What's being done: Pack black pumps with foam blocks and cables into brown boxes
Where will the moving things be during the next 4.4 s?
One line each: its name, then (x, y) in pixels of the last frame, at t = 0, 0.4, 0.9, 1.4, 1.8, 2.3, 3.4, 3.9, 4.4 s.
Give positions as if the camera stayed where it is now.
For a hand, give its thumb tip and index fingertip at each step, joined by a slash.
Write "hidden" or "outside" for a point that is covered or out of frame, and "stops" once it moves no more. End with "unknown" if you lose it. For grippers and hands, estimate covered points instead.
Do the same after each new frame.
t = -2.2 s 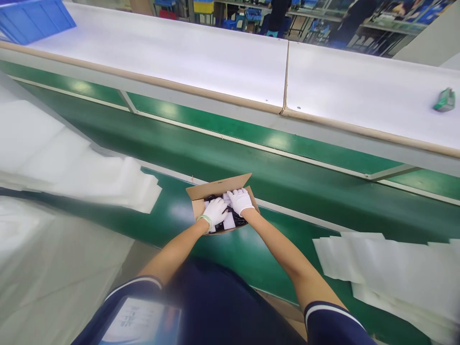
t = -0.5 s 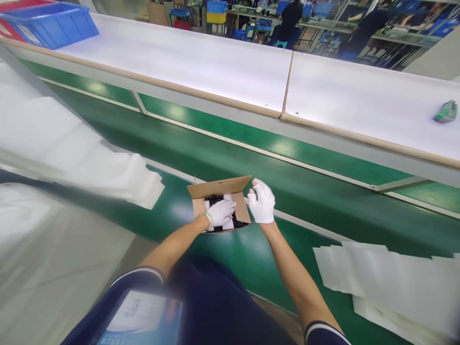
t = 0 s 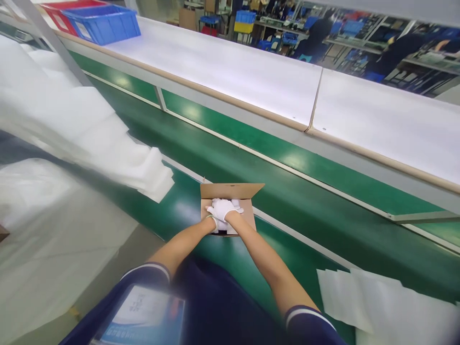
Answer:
brown cardboard box: (229, 209) (228, 209) (228, 216) (228, 219) (219, 204) stops

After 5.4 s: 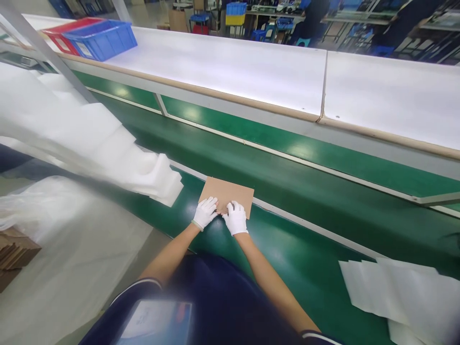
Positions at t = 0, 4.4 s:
right hand: (224, 211)/(227, 204) outside

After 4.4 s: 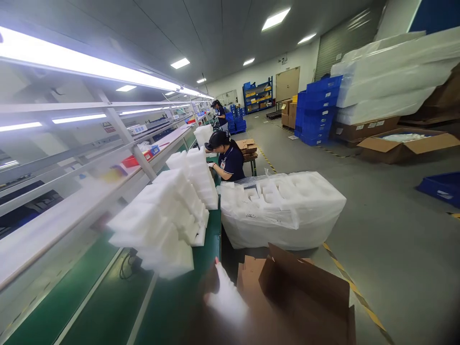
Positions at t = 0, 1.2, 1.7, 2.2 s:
brown cardboard box: (208, 316) hidden hidden outside
right hand: (213, 288)/(218, 262) outside unknown

